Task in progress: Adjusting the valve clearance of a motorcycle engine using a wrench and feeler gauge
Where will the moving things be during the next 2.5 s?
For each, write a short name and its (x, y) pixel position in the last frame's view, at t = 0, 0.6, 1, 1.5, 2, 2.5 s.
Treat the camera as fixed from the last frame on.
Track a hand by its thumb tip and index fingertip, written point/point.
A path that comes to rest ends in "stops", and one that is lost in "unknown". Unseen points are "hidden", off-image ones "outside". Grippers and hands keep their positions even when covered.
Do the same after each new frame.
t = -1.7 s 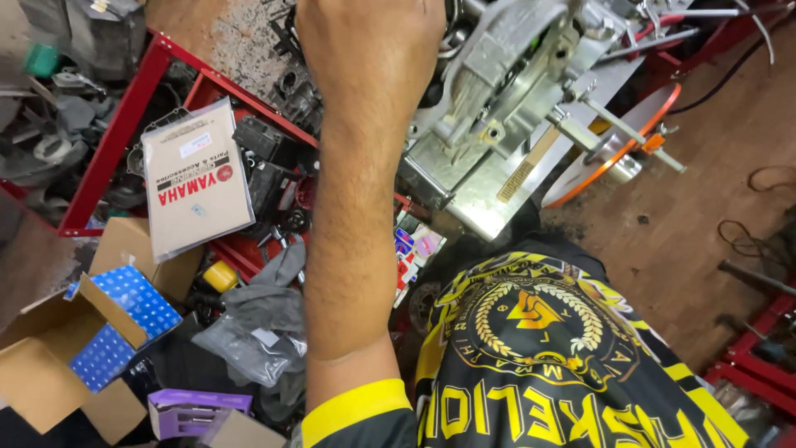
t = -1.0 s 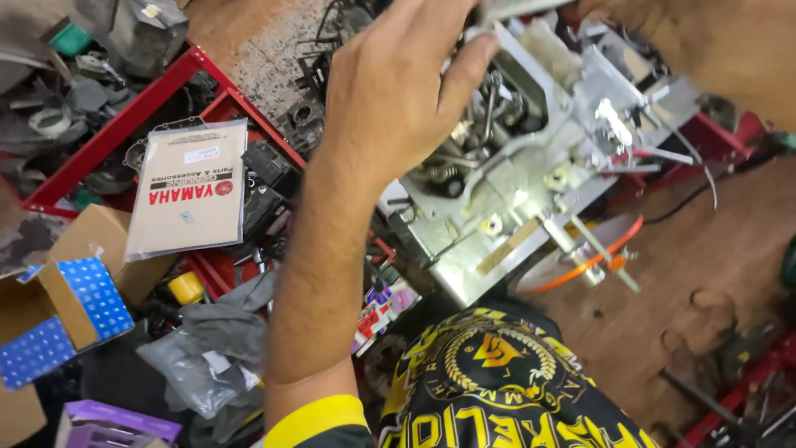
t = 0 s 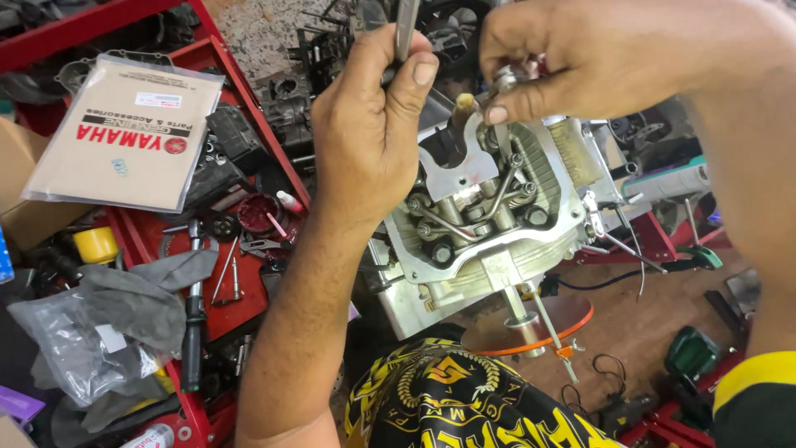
long silver wrench: (407, 25) (409, 31) (411, 42) (409, 57) hidden hidden
steel feeler gauge: (502, 92) (500, 90) (526, 69) (528, 81) (524, 96) (504, 117)
left hand: (421, 64)/(421, 45) (424, 62)/(426, 52) (428, 68)/(429, 56) (426, 68)/(426, 61) (428, 67)/(428, 47) (432, 67)/(426, 51)
right hand: (490, 121)/(501, 89) (479, 117)/(483, 95) (508, 71)/(513, 73) (512, 106)/(519, 111) (499, 130)/(497, 130) (499, 141)/(492, 133)

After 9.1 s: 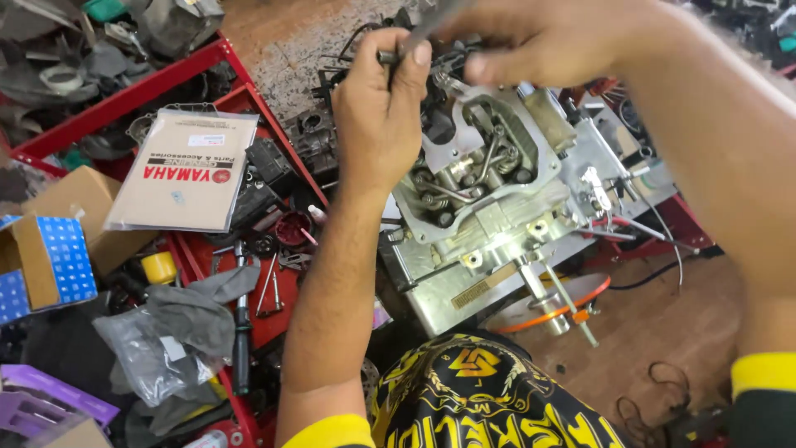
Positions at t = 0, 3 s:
left hand: (422, 52)/(423, 57) (413, 46)/(402, 99)
right hand: (466, 74)/(427, 29) (489, 116)/(477, 121)

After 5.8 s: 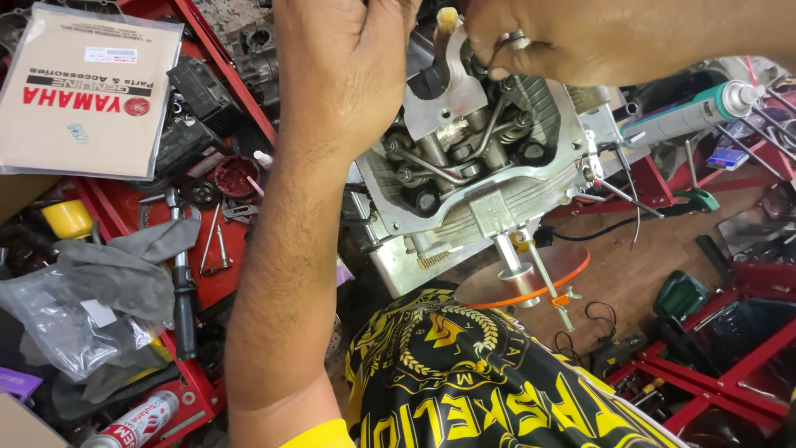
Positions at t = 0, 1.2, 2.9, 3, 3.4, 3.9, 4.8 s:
long silver wrench: hidden hidden hidden hidden (610, 21) (617, 109) (686, 167)
steel feeler gauge: (512, 44) hidden hidden (630, 109) (681, 117) (563, 95) outside

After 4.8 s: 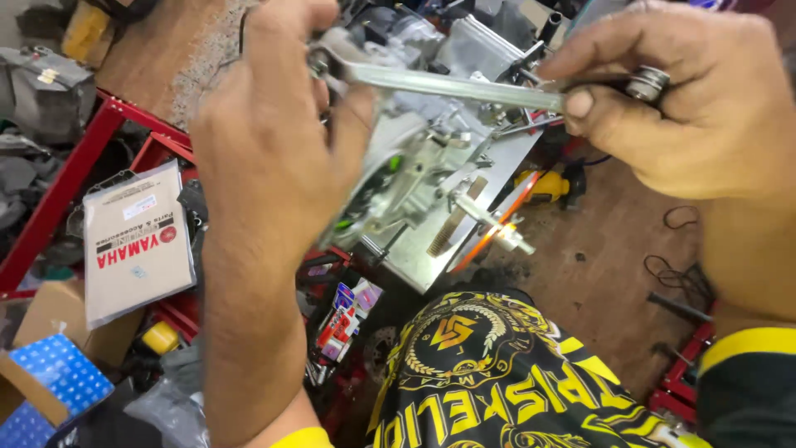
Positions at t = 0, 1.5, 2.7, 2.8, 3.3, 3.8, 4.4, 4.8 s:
steel feeler gauge: (628, 85) (601, 131) (336, 137) (330, 136) (411, 143) (424, 97) (343, 161) (351, 134)
small dark T-handle socket tool: hidden (241, 77) (257, 76) (257, 75) (251, 68) (261, 87) (271, 107) (221, 33)
left hand: (360, 77)/(326, 13) (257, 84)/(252, 80) (267, 86)/(264, 81) (267, 86)/(265, 81) (259, 75)/(267, 71) (324, 117)/(302, 121) (294, 150)/(297, 154) (245, 54)/(274, 38)
right hand: (563, 92)/(553, 63) (600, 152)/(623, 166) (347, 143)/(358, 145) (347, 137)/(346, 139) (377, 140)/(371, 116) (415, 133)/(420, 61) (380, 174)/(354, 145) (376, 159)/(374, 139)

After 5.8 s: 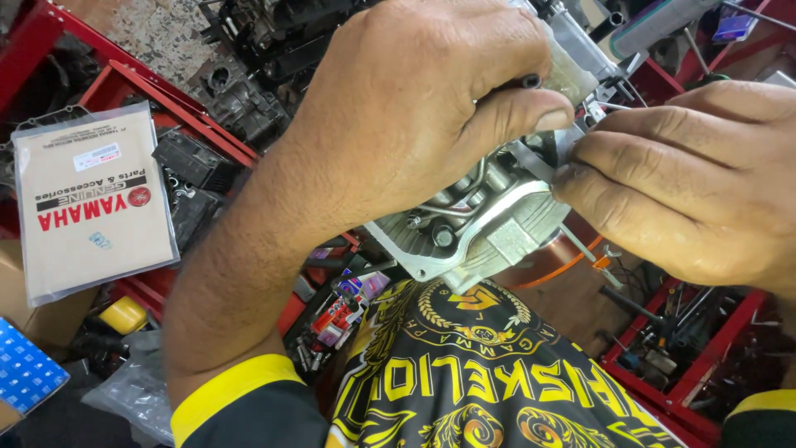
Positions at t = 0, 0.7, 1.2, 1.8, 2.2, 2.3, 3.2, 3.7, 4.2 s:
small dark T-handle socket tool: (529, 81) (539, 96) hidden hidden hidden hidden (533, 87) (541, 71) (530, 90)
left hand: (571, 108)/(510, 93) (550, 121)/(509, 84) (581, 125)/(526, 101) (559, 124)/(517, 100) (558, 104)/(513, 80) (539, 99)/(489, 73) (524, 120)/(528, 93) (553, 113)/(511, 73) (544, 124)/(510, 78)
right hand: (561, 181)/(560, 174) (569, 160)/(555, 169) (564, 161)/(562, 169) (565, 164)/(565, 174) (562, 167)/(565, 175) (563, 170)/(562, 175) (563, 164)/(562, 173) stops

